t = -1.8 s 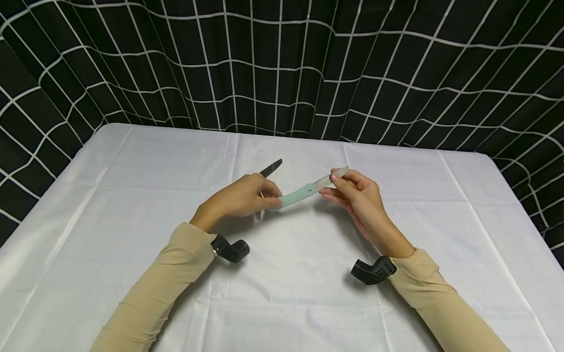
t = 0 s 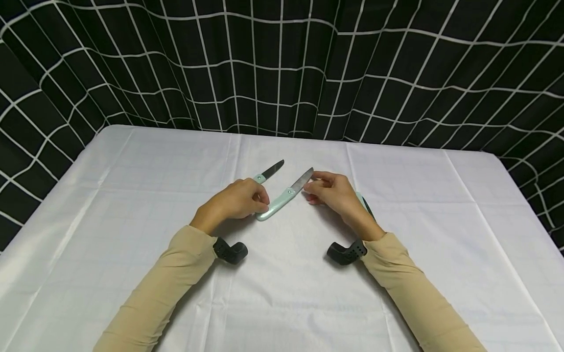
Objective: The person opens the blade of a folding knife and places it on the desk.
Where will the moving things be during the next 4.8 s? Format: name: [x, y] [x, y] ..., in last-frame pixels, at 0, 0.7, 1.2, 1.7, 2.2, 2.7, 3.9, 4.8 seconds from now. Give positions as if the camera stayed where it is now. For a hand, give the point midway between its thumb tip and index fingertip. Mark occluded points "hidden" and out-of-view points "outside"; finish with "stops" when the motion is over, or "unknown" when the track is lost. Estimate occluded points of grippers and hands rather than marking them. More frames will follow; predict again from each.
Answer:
mint green folding knife: [366, 207] [366, 207] [366, 207] [366, 207] [366, 207] [366, 207] [368, 214] [361, 217]
left hand: [281, 205] [283, 202] [289, 197] [304, 197] [320, 197] [335, 197] [359, 197] [351, 203]
right hand: [318, 179] [318, 179] [319, 180] [334, 182] [349, 184] [370, 190] [374, 212] [370, 217]

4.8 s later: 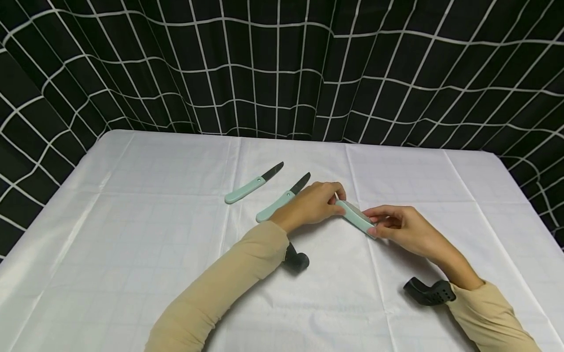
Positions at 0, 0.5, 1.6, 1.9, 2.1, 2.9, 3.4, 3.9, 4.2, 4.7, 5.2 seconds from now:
mint green folding knife: [356, 217] [346, 216] [323, 231] [322, 237] [322, 236] [322, 231] [321, 235] [320, 237] [321, 235] [323, 231] [320, 236]
left hand: [351, 204] [342, 205] [318, 221] [317, 227] stops
right hand: [370, 218] [362, 216] [332, 222] [327, 226] [328, 226] [331, 219] [327, 225] [326, 224] [329, 221] [333, 211] [330, 218]

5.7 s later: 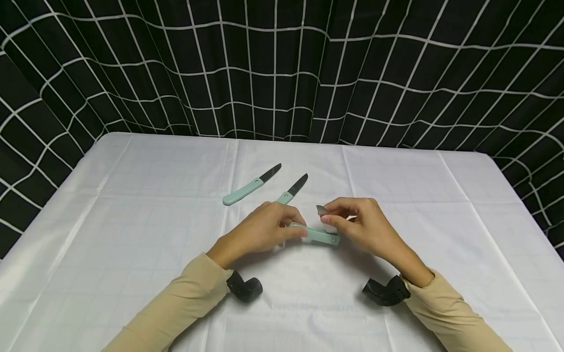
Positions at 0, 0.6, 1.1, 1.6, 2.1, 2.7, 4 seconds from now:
mint green folding knife: [317, 234] [315, 229] [313, 232] [317, 223] [321, 219] [327, 201] [328, 213]
left hand: [316, 228] [310, 222] [311, 225] [309, 220] [309, 224] [314, 206] [314, 226]
right hand: [330, 213] [336, 203] [335, 210] [343, 199] [351, 190] [364, 179] [360, 188]

